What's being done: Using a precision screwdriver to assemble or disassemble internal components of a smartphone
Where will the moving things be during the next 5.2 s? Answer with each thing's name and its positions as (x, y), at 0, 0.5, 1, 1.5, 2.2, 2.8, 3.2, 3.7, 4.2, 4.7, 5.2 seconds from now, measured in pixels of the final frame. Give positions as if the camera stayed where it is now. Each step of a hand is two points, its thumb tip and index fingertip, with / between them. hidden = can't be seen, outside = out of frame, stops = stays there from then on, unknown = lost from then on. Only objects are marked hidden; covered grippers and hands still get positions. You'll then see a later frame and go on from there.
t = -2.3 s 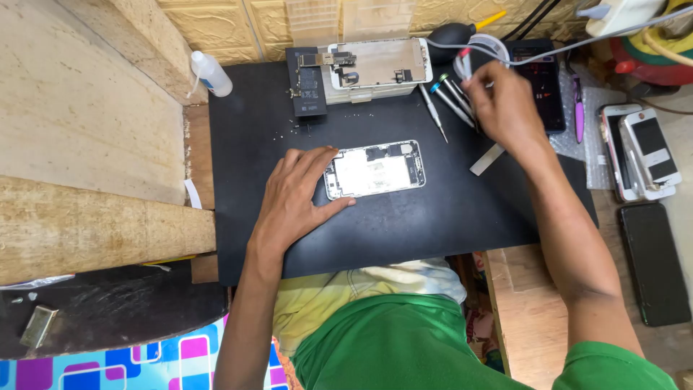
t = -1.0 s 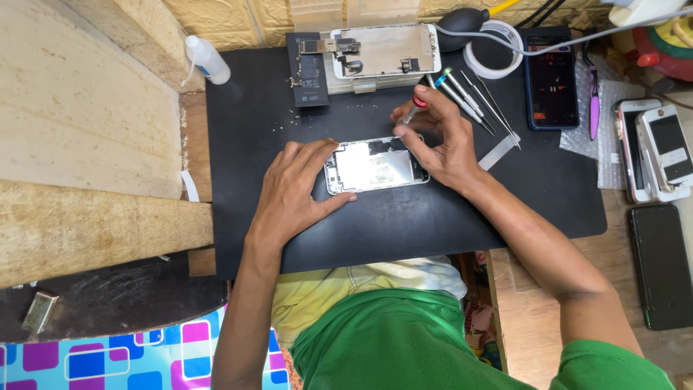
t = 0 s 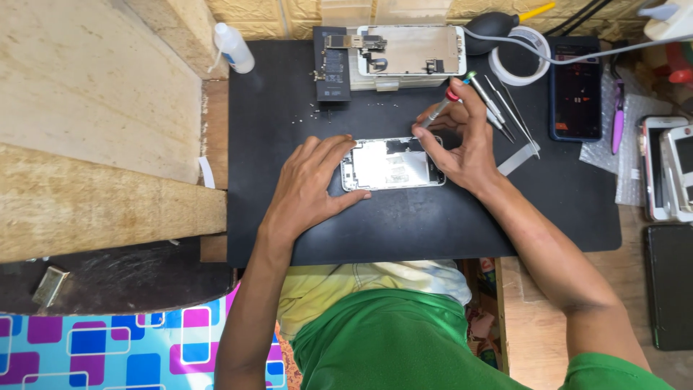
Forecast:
red-capped precision screwdriver: (436, 113) (439, 111) (462, 90) (450, 106) (458, 104) (437, 120) (434, 122) stops
right hand: (421, 130)/(457, 79) (425, 129)/(463, 79) (437, 109)/(511, 50) (433, 112)/(435, 105) (432, 126)/(483, 69) (427, 134)/(456, 92) (424, 134)/(451, 95) (423, 137)/(445, 98) (422, 138)/(443, 99) (421, 138)/(441, 100) (429, 136)/(452, 92)

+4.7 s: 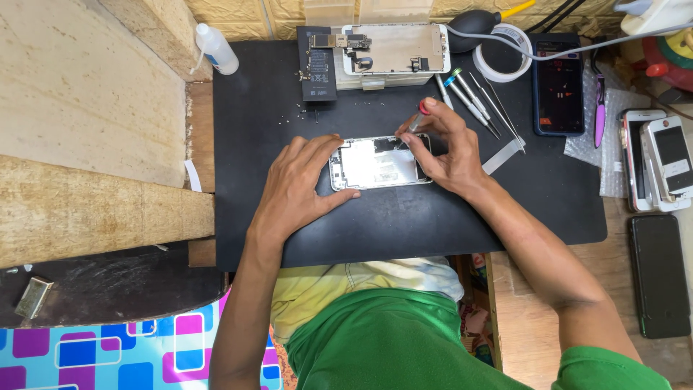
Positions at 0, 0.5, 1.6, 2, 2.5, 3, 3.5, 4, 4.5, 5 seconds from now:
red-capped precision screwdriver: (416, 121) (416, 120) (417, 120) (420, 117) (431, 107) (457, 93) (444, 110) (457, 100) stops
left hand: (356, 195)/(343, 142) (356, 193)/(344, 142) (391, 201)/(385, 172) (366, 103)/(361, 84) (297, 83)/(299, 55) (295, 77)/(297, 51) (287, 74)/(290, 49) (292, 74)/(295, 51) (293, 75)/(298, 54) (297, 77)/(303, 55)
right hand: (408, 136)/(425, 97) (415, 134)/(436, 89) (408, 136)/(432, 93) (411, 134)/(439, 85) (415, 126)/(462, 70) (432, 100)/(440, 97) (423, 110)/(429, 108) (438, 105)/(441, 100) stops

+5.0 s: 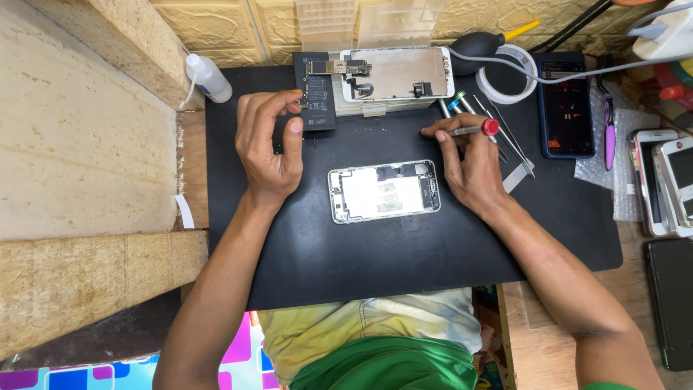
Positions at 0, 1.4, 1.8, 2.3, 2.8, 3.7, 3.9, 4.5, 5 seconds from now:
red-capped precision screwdriver: (468, 130) (462, 139) (458, 140) (462, 137) (461, 136) (465, 133) (481, 118) (444, 117) (460, 111)
right hand: (441, 131)/(449, 127) (448, 148)/(488, 108) (442, 149)/(480, 109) (448, 144)/(484, 105) (459, 146)/(489, 103) (450, 146)/(502, 99) (459, 129)/(522, 90) (436, 124)/(465, 90) (449, 122)/(490, 85)

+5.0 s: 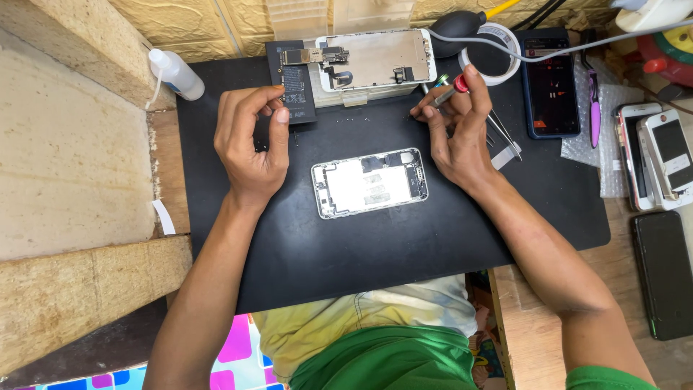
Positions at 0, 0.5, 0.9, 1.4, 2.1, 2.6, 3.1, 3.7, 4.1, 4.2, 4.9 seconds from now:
red-capped precision screwdriver: (443, 96) (446, 140) (440, 140) (438, 142) (440, 145) (441, 141) (443, 142) (469, 101) (453, 124) (448, 127) (462, 90)
right hand: (433, 108)/(473, 67) (429, 147)/(468, 110) (425, 147)/(457, 111) (427, 149)/(453, 114) (444, 150)/(462, 111) (440, 150)/(462, 108) (431, 157)/(466, 107) (445, 116)/(511, 65) (439, 141)/(490, 86) (435, 148)/(485, 94) (440, 107)/(495, 59)

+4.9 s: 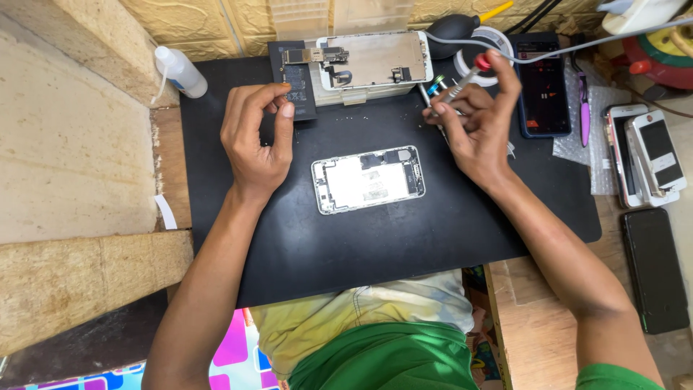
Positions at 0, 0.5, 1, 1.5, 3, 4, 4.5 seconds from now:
red-capped precision screwdriver: (458, 87) (427, 93) (460, 73) (475, 95) (463, 107) stops
small black phone speaker module: (396, 155) (396, 155) (396, 155) (396, 155) (392, 159) (402, 152) (432, 108)
right hand: (438, 104)/(490, 57) (418, 109)/(445, 72) (440, 88)/(494, 44) (475, 115)/(476, 95) (407, 152)/(386, 156) (397, 163)/(396, 152) (426, 123)/(427, 94)

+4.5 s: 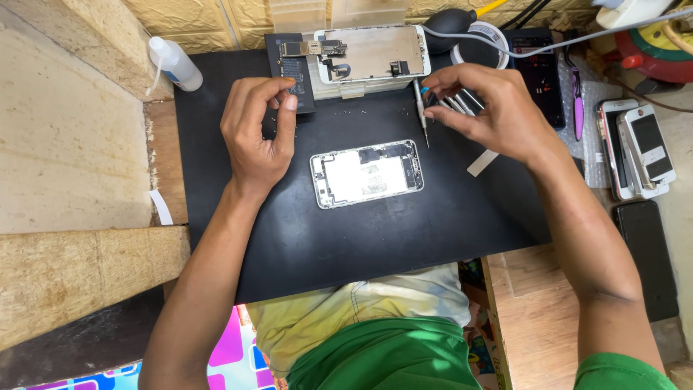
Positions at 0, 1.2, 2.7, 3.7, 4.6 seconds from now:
small black phone speaker module: (432, 101) (380, 101) (396, 99) stops
right hand: (426, 117)/(428, 87) (388, 106)/(379, 107) (422, 98)/(421, 95) (441, 131)/(445, 127) (438, 125)/(444, 122)

